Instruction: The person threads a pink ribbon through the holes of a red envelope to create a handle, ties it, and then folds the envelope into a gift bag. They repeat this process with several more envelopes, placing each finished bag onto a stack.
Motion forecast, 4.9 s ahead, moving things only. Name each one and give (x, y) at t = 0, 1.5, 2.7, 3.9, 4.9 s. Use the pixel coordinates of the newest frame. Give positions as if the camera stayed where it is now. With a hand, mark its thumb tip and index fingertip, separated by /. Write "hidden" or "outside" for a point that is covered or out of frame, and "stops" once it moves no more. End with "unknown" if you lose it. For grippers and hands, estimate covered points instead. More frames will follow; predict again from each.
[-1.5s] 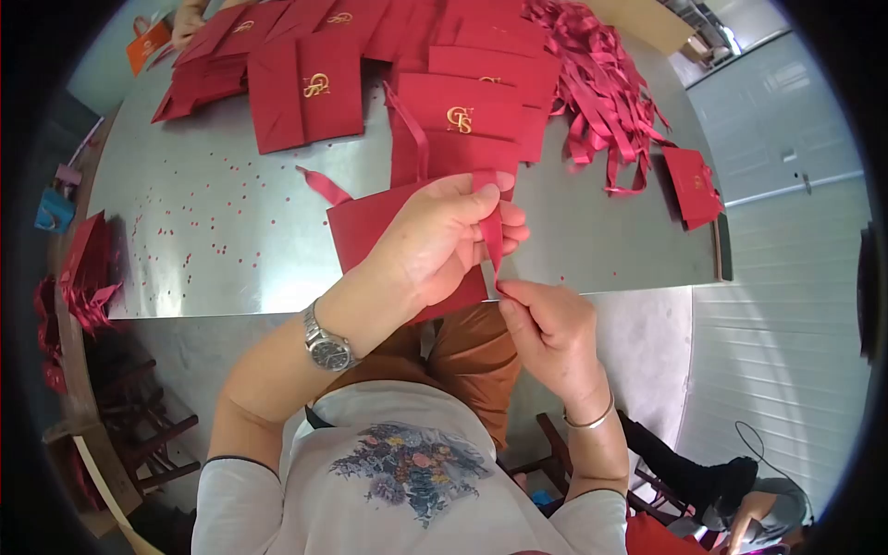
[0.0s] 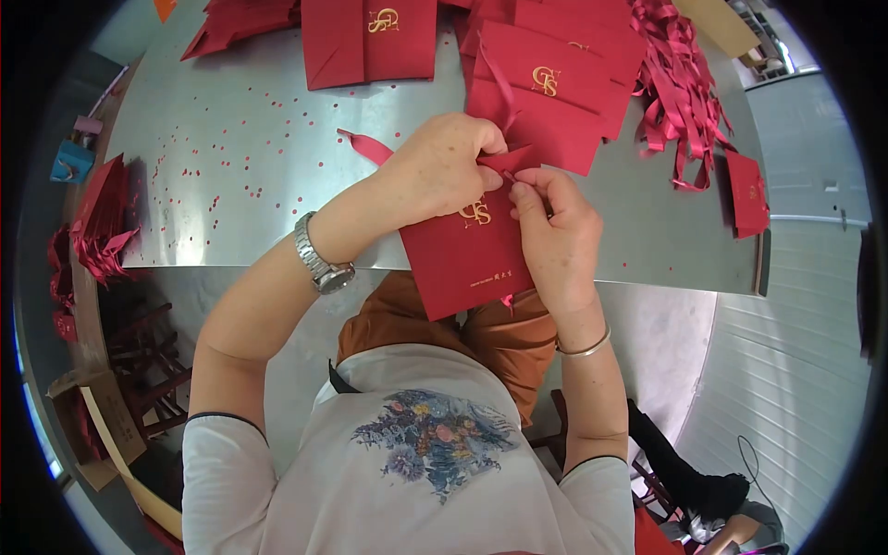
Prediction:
red paper gift bag with gold logo: (472, 239) (467, 257) (475, 261) (492, 212) (453, 232)
pink satin ribbon: (513, 187) (504, 186) (528, 216) (573, 217) (519, 177)
left hand: (494, 179)/(493, 163) (486, 174)/(502, 169) (436, 170)/(447, 152) (460, 154)/(453, 142) (437, 179)/(446, 166)
right hand: (519, 187)/(522, 180) (508, 192)/(519, 168) (522, 223)/(538, 194) (592, 327)/(605, 287) (471, 192)/(475, 196)

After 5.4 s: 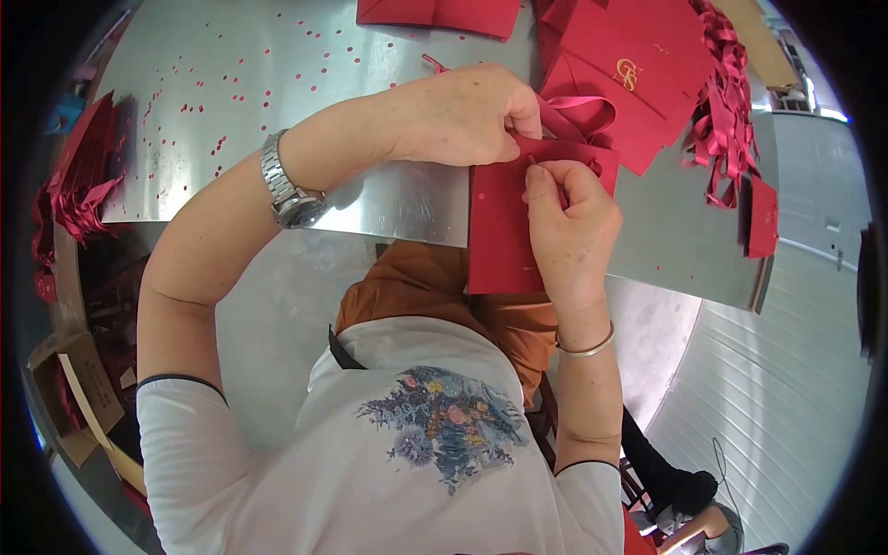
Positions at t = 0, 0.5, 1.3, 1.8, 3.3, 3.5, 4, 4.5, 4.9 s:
red paper gift bag with gold logo: (519, 219) (517, 224) (531, 232) (524, 236) (531, 268) (593, 201) (565, 220) stops
pink satin ribbon: (591, 166) (541, 159) (591, 167) (593, 166) (580, 138) (581, 145) (546, 224) (531, 151) (531, 150)
left hand: (505, 145)/(513, 141) (507, 147)/(517, 139) (510, 150)/(519, 138) (507, 153)/(516, 147) (493, 164)/(489, 168) (486, 142)/(495, 141) (473, 140)/(474, 140) (398, 21)/(407, 2) (486, 88)/(485, 83)
right hand: (536, 169)/(539, 173) (534, 165)/(533, 171) (538, 180)/(541, 183) (530, 174)/(530, 177) (514, 186)/(546, 170) (508, 221)/(544, 158) (576, 249)/(636, 218) (530, 244)/(585, 188) (530, 244)/(588, 188)

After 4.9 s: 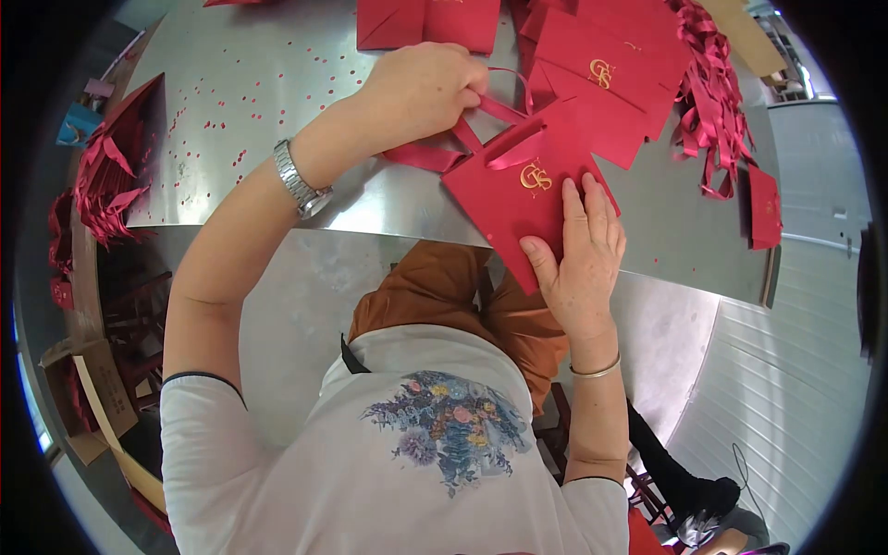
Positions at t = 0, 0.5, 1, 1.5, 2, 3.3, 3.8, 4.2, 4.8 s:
red paper gift bag with gold logo: (533, 193) (532, 192) (531, 192) (539, 195) (569, 218) (767, 211) stops
pink satin ribbon: (515, 150) (515, 148) (509, 149) (528, 154) (595, 187) (790, 223) (805, 223) stops
red paper gift bag with gold logo: (592, 94) (592, 94) (592, 94) (592, 94) (592, 94) (592, 94) (593, 91) (541, 151) (549, 171)
left hand: (471, 99)/(470, 95) (437, 120)/(458, 115) (435, 105)/(442, 102) (461, 190)/(453, 189) (499, 189)/(487, 143) (510, 200)/(523, 190) (500, 191)/(511, 176) (538, 106)/(543, 73) (554, 124)/(560, 94)

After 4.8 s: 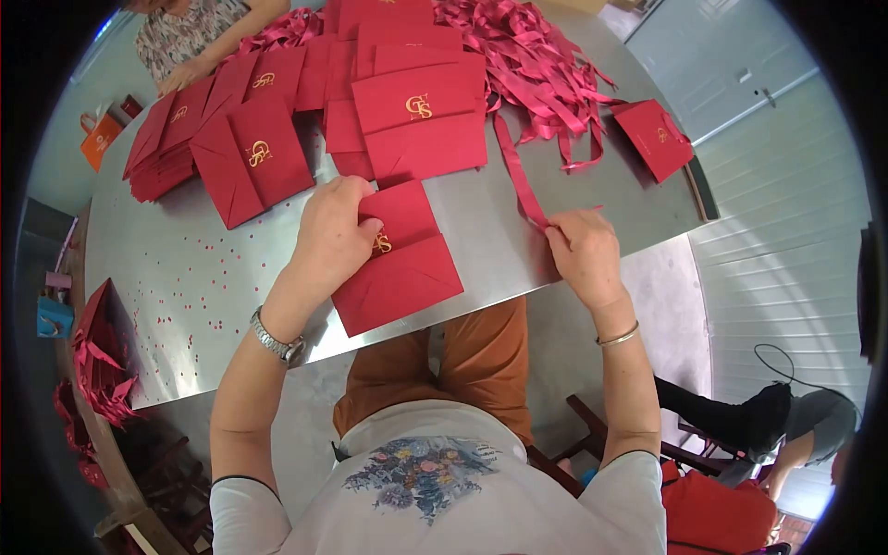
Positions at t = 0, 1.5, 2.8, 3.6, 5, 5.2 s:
red paper gift bag with gold logo: (393, 258) (369, 281) (362, 300) (366, 302) (377, 282) (378, 280)
pink satin ribbon: (524, 191) (506, 255) (483, 255) (509, 268) (454, 258) (454, 258)
left hand: (374, 220)/(365, 194) (371, 229)/(380, 214) (362, 235)/(375, 221) (371, 230)/(377, 224) (325, 247)/(319, 244) (324, 247)/(319, 244)
right hand: (552, 227)/(553, 222) (414, 231)/(417, 227) (386, 223)/(389, 216) (387, 250)/(396, 222) (545, 320)/(536, 284) (561, 339)/(548, 286)

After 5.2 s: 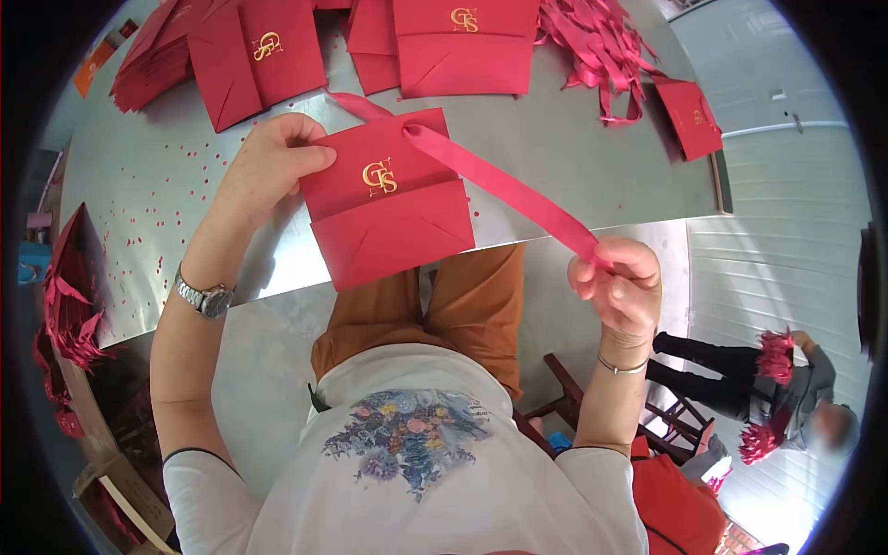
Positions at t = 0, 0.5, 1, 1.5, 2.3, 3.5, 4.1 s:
red paper gift bag with gold logo: (387, 198) (388, 201) (374, 213) (358, 214) stops
pink satin ribbon: (493, 180) (411, 159) (403, 133) (376, 127) (356, 121) (372, 130) (362, 130)
left hand: (330, 153)/(324, 149) (327, 164)/(327, 155) (330, 170)/(338, 164) (324, 173)/(332, 167) (318, 175)/(323, 164) (320, 174)/(328, 163) (318, 173)/(327, 170)
right hand: (601, 294)/(597, 232) (500, 212)/(485, 194) (372, 181)/(372, 175) (354, 173)/(356, 170) (345, 171)/(349, 171) (355, 180)/(357, 176) (349, 178)/(348, 172)

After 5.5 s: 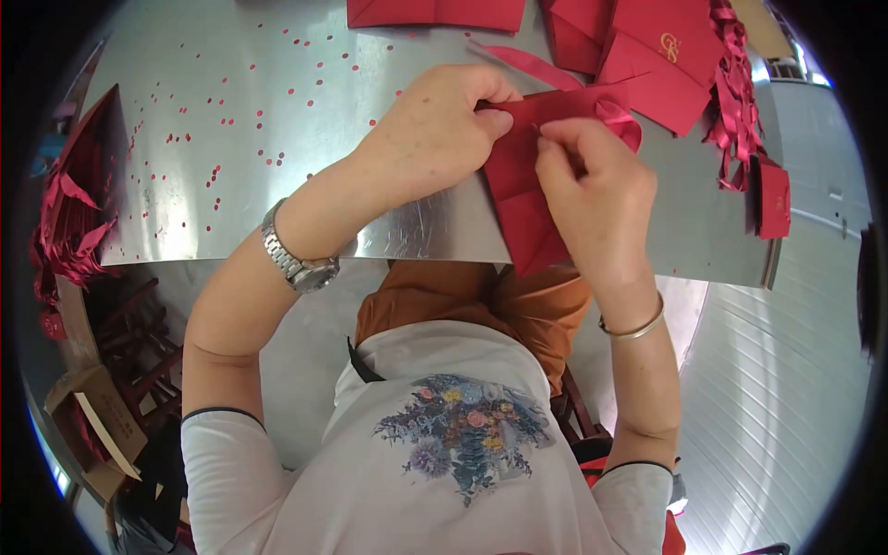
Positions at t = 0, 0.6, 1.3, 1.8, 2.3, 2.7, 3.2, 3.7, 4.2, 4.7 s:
red paper gift bag with gold logo: (533, 178) (556, 187) (585, 211) (574, 215) (584, 202) (601, 200) (595, 197) (590, 200) (592, 202) (586, 208)
pink satin ribbon: (610, 108) (629, 125) (654, 152) (651, 153) (666, 139) (669, 155) (663, 150) (659, 151) (658, 154) (665, 143)
left hand: (504, 115)/(512, 109) (543, 125)/(544, 122) (577, 159)/(571, 148) (565, 161)/(566, 144) (569, 136)/(573, 127) (602, 140)/(603, 135) (595, 142)/(593, 134) (589, 146)/(583, 141) stops
right hand: (548, 145)/(549, 138) (573, 154)/(579, 150) (598, 176)/(599, 170) (596, 177)/(597, 176) (604, 163)/(603, 160) (620, 171)/(628, 166) (611, 166)/(617, 159) (605, 168)/(610, 162) (608, 171)/(611, 165) (612, 163)/(610, 159)

